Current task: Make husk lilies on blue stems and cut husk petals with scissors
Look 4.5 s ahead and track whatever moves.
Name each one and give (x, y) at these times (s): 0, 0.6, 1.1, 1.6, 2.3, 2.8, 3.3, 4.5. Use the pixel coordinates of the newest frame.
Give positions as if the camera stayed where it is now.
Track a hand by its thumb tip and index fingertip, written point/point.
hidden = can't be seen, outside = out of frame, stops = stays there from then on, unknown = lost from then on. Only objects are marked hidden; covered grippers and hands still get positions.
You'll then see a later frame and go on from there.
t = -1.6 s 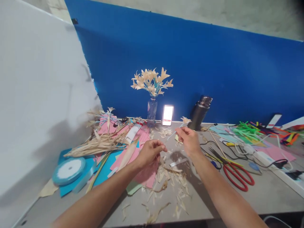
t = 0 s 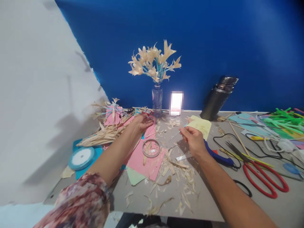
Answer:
husk lily on blue stem: (184, 129) (184, 131) (183, 133) (181, 134) (179, 134) (179, 134) (180, 133) (178, 131)
husk lily sprig with blue stems: hidden (152, 138) (160, 139) (160, 139) (160, 139) (160, 139) (160, 138) (161, 135)
rolled dried corn husk: (132, 145) (132, 145) (128, 142) (121, 135) stops
left hand: (148, 116)/(148, 115) (154, 137)/(157, 137) (131, 147)/(133, 141) (140, 140)/(140, 139) (141, 134)/(144, 131) (153, 135)/(152, 140) (152, 134)/(153, 137) (159, 139)/(157, 138)

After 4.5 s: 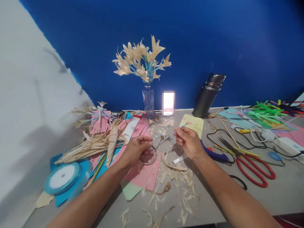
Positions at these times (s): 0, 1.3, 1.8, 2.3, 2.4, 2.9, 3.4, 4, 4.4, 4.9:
husk lily on blue stem: (174, 133) (170, 137) (169, 137) (167, 136) (167, 133) (169, 135) (169, 137) (171, 136) stops
husk lily sprig with blue stems: (156, 139) (157, 132) (156, 133) (154, 132) (154, 131) (155, 133) (156, 134) stops
left hand: (155, 144)/(152, 143) (158, 145)/(156, 143) (159, 148)/(156, 144) (157, 144)/(153, 147) (155, 143)/(152, 146) (156, 144)/(154, 147) (158, 146)/(155, 146) stops
right hand: (177, 129)/(178, 134) (170, 134)/(171, 138) (169, 137)/(168, 138) (166, 141)/(165, 141) (166, 141)/(165, 141) (166, 140)/(165, 142) (168, 137)/(169, 143) (169, 136)/(169, 145) (168, 138)/(169, 142) (167, 139)/(166, 143)

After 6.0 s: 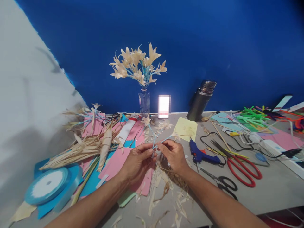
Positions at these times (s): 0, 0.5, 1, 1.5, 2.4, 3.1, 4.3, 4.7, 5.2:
husk lily on blue stem: (165, 139) (165, 140) (165, 141) (165, 139) (164, 137) (163, 138) (162, 135) (162, 134) (156, 133)
husk lily sprig with blue stems: (153, 137) (155, 139) (155, 138) (156, 138) (158, 140) (156, 140) (150, 141) (150, 144) (156, 155)
left hand: (155, 151)/(153, 146) (158, 153)/(156, 147) (156, 152)/(154, 146) (156, 154)/(154, 148) (158, 157)/(154, 153) (159, 159)/(157, 150) (159, 156)/(154, 155) stops
right hand: (158, 144)/(157, 148) (158, 144)/(159, 150) (158, 145)/(159, 149) (158, 145)/(158, 147) (157, 149)/(159, 150) (160, 147)/(159, 152) (156, 151)/(155, 152) (155, 150)/(153, 148) (157, 153)/(154, 156)

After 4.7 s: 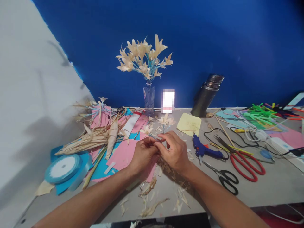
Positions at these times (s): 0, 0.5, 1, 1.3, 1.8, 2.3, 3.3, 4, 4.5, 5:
husk lily on blue stem: (166, 127) (160, 125) (167, 131) (165, 124) (160, 132) (166, 133) (168, 130) (165, 128) (165, 127) (170, 129)
husk lily sprig with blue stems: (154, 135) (160, 145) (157, 135) (159, 130) (143, 149) (149, 140) (155, 132) (152, 132) (156, 129) (158, 129)
left hand: (163, 148)/(159, 145) (162, 148)/(159, 145) (164, 149)/(161, 149) (161, 142)/(159, 143) (159, 151)/(159, 150) (160, 152)/(160, 148) (159, 140)/(156, 139) (158, 137)/(154, 140) (162, 142)/(159, 144) (161, 144)/(161, 151)
right hand: (158, 141)/(157, 139) (160, 143)/(158, 146) (161, 140)/(164, 141) (162, 139)/(161, 136) (158, 146)/(155, 149) (157, 147)/(159, 148) (160, 140)/(162, 142) stops

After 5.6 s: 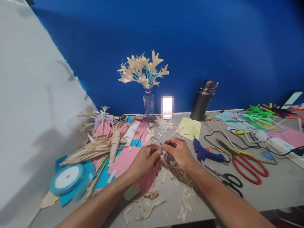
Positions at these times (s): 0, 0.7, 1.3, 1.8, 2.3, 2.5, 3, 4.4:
husk lily on blue stem: (173, 135) (172, 133) (152, 118) (171, 118) (157, 118) (155, 121) (155, 127) (159, 131)
husk lily sprig with blue stems: (159, 136) (160, 135) (143, 123) (166, 117) (153, 126) (142, 132) (146, 130) (148, 137)
left hand: (164, 150)/(162, 158) (166, 151)/(163, 153) (155, 141)/(153, 141) (157, 141)/(158, 146) (157, 144)/(156, 141) (157, 144)/(157, 144) (156, 143)/(157, 147) (159, 145)/(160, 146)
right hand: (161, 146)/(162, 147) (163, 144)/(165, 144) (157, 149)/(157, 148) (163, 142)/(160, 144) (157, 150)/(156, 153) (156, 155)/(156, 160) (154, 154)/(157, 166) (156, 150)/(156, 156)

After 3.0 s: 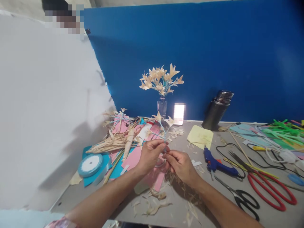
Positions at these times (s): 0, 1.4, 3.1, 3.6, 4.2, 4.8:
husk lily on blue stem: (167, 130) (171, 134) (147, 113) (146, 118) (182, 116) (196, 112)
husk lily sprig with blue stems: (159, 131) (160, 138) (140, 119) (138, 122) (173, 116) (181, 113)
left hand: (168, 144)/(168, 148) (170, 147)/(170, 148) (147, 135)/(146, 137) (146, 137)/(147, 138) (177, 138)/(174, 138) (187, 132)/(186, 131)
right hand: (165, 154)/(167, 166) (167, 150)/(166, 157) (160, 142)/(161, 145) unknown

